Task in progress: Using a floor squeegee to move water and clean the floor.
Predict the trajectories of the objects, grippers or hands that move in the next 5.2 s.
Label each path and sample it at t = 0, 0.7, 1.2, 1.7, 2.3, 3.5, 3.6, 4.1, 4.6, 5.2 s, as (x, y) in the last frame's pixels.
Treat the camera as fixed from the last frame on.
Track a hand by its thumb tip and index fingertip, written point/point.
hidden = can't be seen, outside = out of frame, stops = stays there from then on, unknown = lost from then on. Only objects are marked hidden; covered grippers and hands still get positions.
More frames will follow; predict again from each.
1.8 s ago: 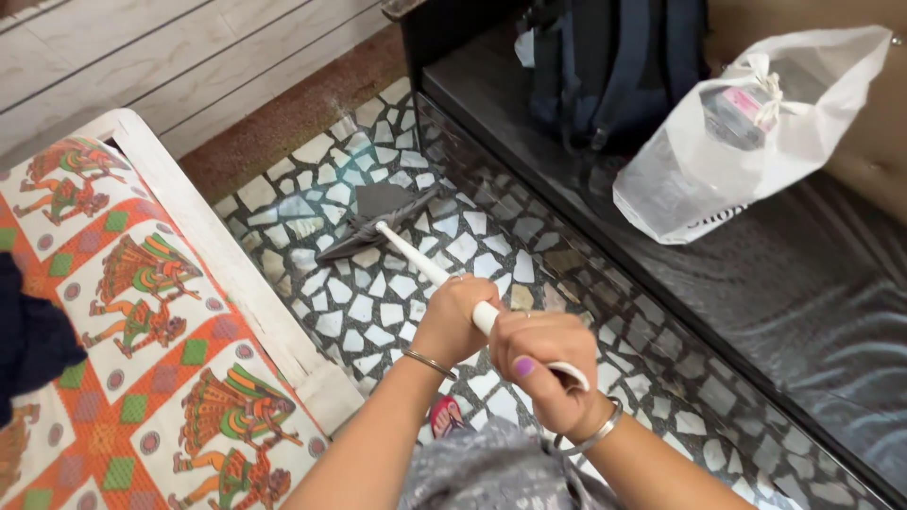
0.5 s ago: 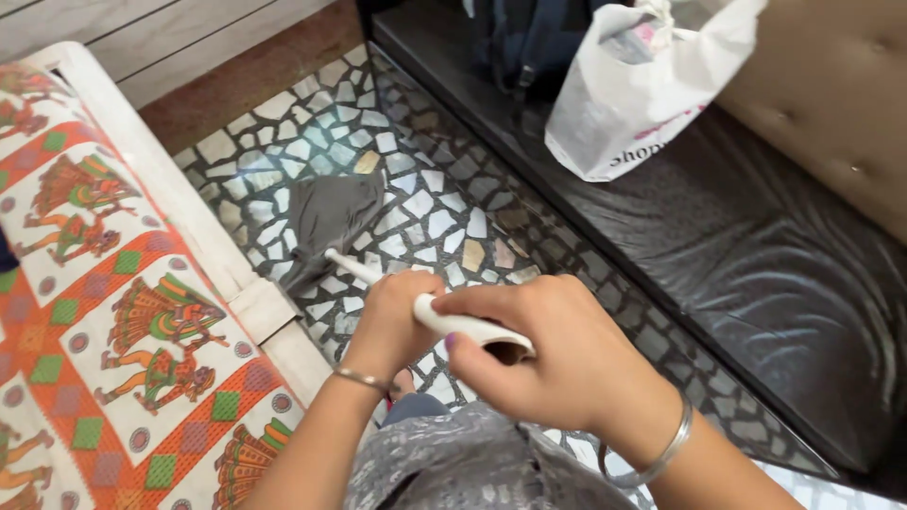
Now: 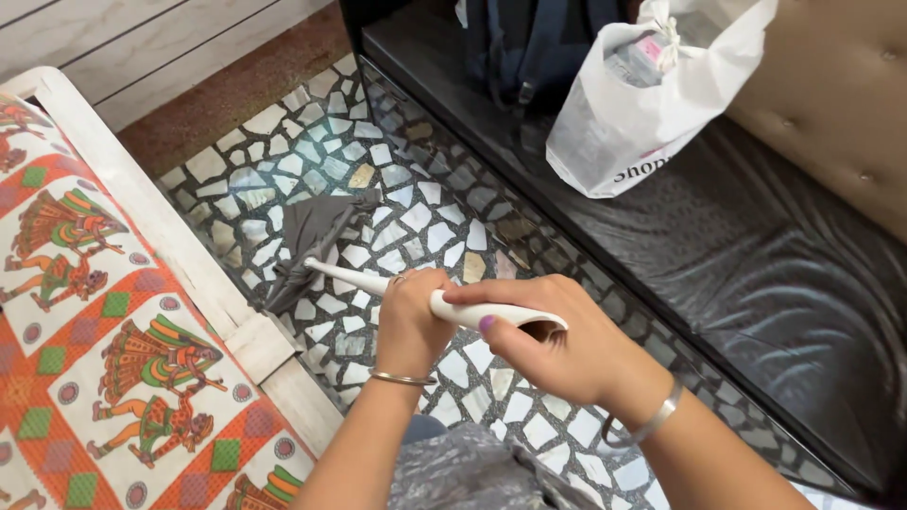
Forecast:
white-handled floor squeegee with grey cloth: (361, 280) (336, 244) (354, 266) (494, 396) (411, 272) (409, 248) (426, 276) (525, 418) (443, 257) (428, 163)
left hand: (456, 294)/(448, 300) (416, 278)/(414, 274) (449, 298)/(438, 291) (570, 401)/(571, 371) (472, 332)/(463, 333) (477, 303)/(471, 298) (491, 319)/(485, 314) (585, 410)/(572, 399) (515, 309)/(513, 307) (477, 228)/(478, 224)
right hand: (487, 327)/(448, 302) (442, 288)/(420, 269) (469, 329)/(449, 310) outside (467, 418)/(493, 426) (470, 376)/(501, 384) (496, 406)/(529, 414) outside (538, 392)/(546, 397) (495, 251)/(485, 244)

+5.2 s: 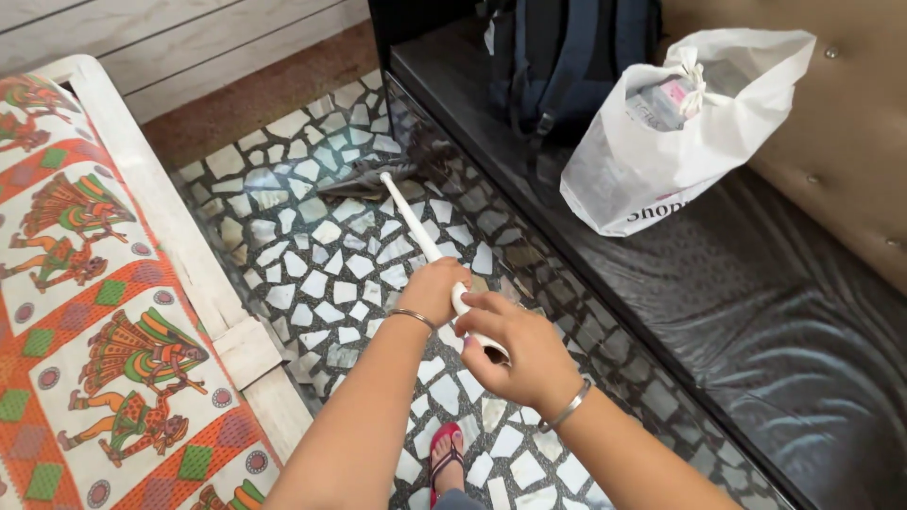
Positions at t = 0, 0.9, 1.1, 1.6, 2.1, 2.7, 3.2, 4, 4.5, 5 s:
white-handled floor squeegee with grey cloth: (417, 229) (461, 492) outside (527, 431) (508, 306) (499, 436) outside (401, 388) (396, 314) (421, 414)
left hand: (464, 292)/(465, 289) (528, 502)/(520, 490) outside (548, 485)/(547, 483) (540, 351)/(542, 343) (566, 463)/(559, 445) outside (497, 428)/(498, 415) (463, 372)/(461, 356) (498, 446)/(489, 428)
right hand: (473, 346)/(464, 335) outside outside outside (615, 454)/(593, 431) outside outside outside (521, 434)/(516, 432) outside

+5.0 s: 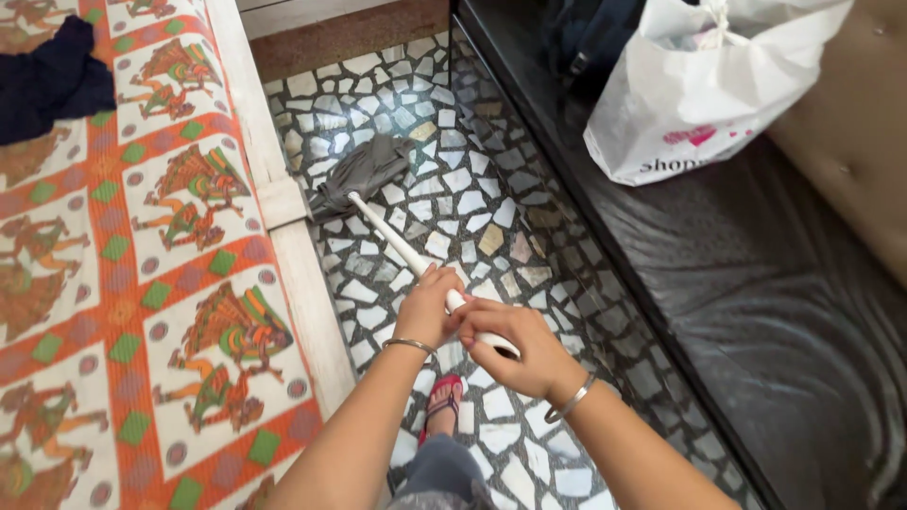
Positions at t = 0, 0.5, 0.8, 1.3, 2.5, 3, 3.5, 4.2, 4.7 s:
white-handled floor squeegee with grey cloth: (394, 238) (338, 261) (336, 225) (349, 203) (533, 402) (497, 222) (484, 235) outside outside
left hand: (462, 309)/(457, 292) (412, 316)/(405, 307) (398, 294)/(394, 283) (415, 285)/(404, 271) (561, 458)/(552, 454) (537, 291)/(537, 284) (523, 306)/(527, 299) outside outside
right hand: (476, 350)/(479, 346) (385, 384)/(391, 378) (376, 333)/(381, 331) (396, 300)/(399, 302) outside (549, 343)/(555, 303) (531, 366)/(538, 322) outside outside

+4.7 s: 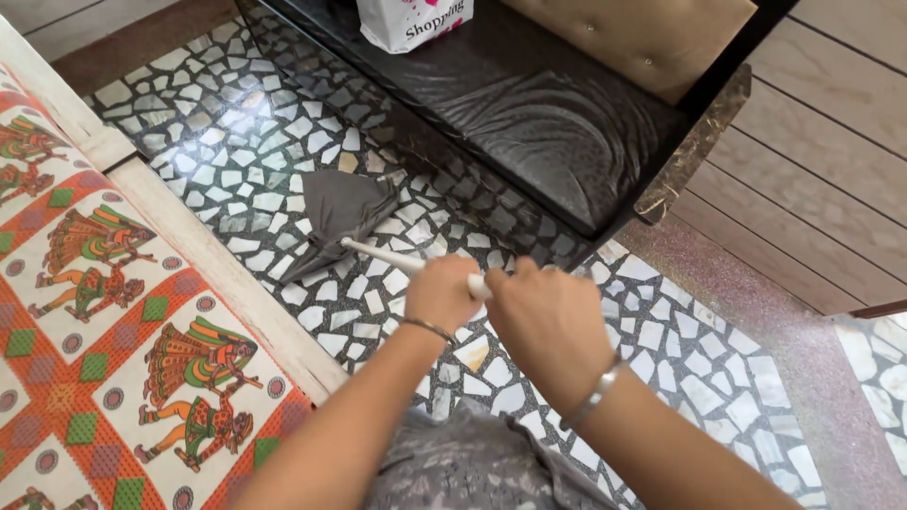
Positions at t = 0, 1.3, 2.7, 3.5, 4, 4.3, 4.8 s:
white-handled floor squeegee with grey cloth: (390, 256) (358, 228) (331, 273) (309, 311) (256, 490) outside (293, 295)
left hand: (481, 284)/(472, 279) (415, 290)/(415, 283) (412, 340)/(410, 327) (391, 375)/(383, 360) (386, 446)/(368, 449) outside (397, 371)/(382, 370)
right hand: (492, 301)/(509, 295) (433, 302)/(414, 272) (441, 367)/(411, 340) (391, 425)/(374, 385) outside outside (341, 436)/(369, 452)

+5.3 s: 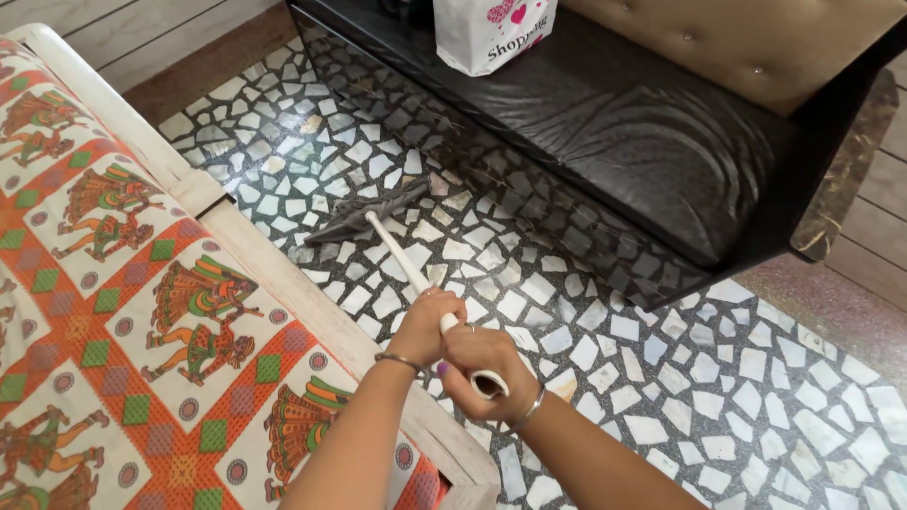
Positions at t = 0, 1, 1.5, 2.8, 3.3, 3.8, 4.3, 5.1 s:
white-handled floor squeegee with grey cloth: (404, 262) outside (504, 304) (534, 462) (523, 389) (494, 229) (510, 249) outside
left hand: (466, 326)/(457, 326) outside (566, 372)/(558, 368) (589, 497)/(588, 487) (572, 449)/(576, 434) (526, 300)/(530, 286) (543, 327)/(546, 310) outside
right hand: (450, 371)/(470, 379) outside (590, 436)/(595, 449) outside outside (556, 338)/(552, 339) (570, 373)/(567, 371) outside

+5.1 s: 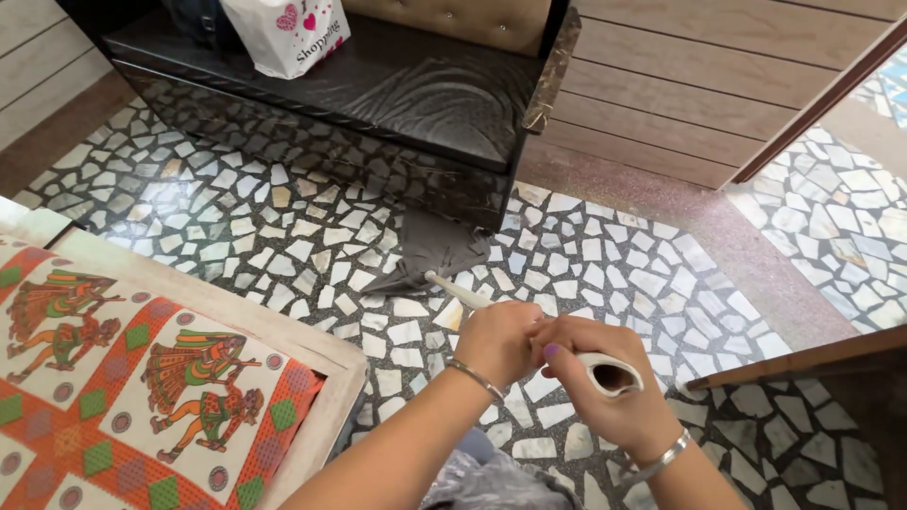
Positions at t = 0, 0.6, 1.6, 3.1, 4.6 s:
white-handled floor squeegee with grey cloth: (461, 293) (507, 251) (607, 325) (476, 321) (797, 428)
left hand: (546, 341)/(530, 338) (585, 291)/(575, 287) (656, 337)/(650, 337) (547, 344)/(537, 343) (838, 412)/(809, 421)
right hand: (551, 352)/(544, 362) (620, 293)/(610, 295) (773, 364)/(732, 341) (610, 352)/(588, 350) outside

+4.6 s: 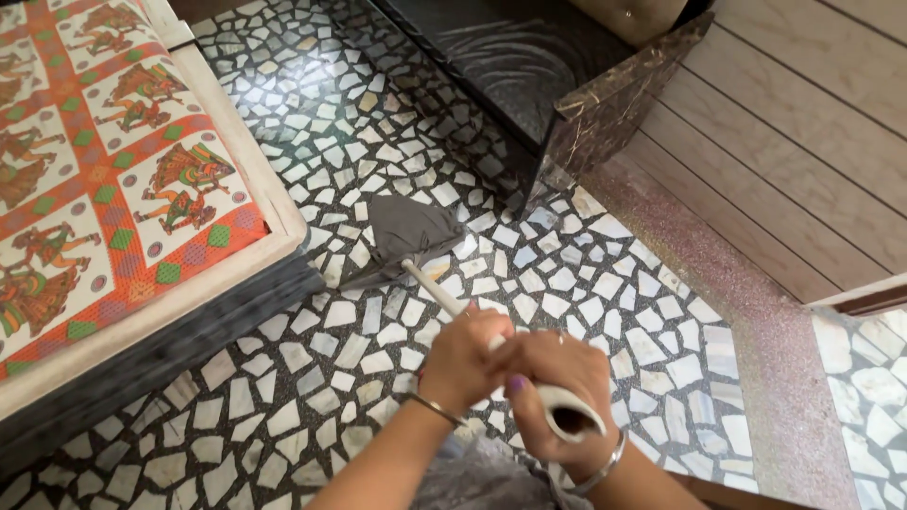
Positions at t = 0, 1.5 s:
white-handled floor squeegee with grey cloth: (438, 293) (465, 114)
left hand: (527, 345)/(506, 343) (518, 158)/(509, 163)
right hand: (510, 379)/(513, 388) (534, 139)/(526, 139)

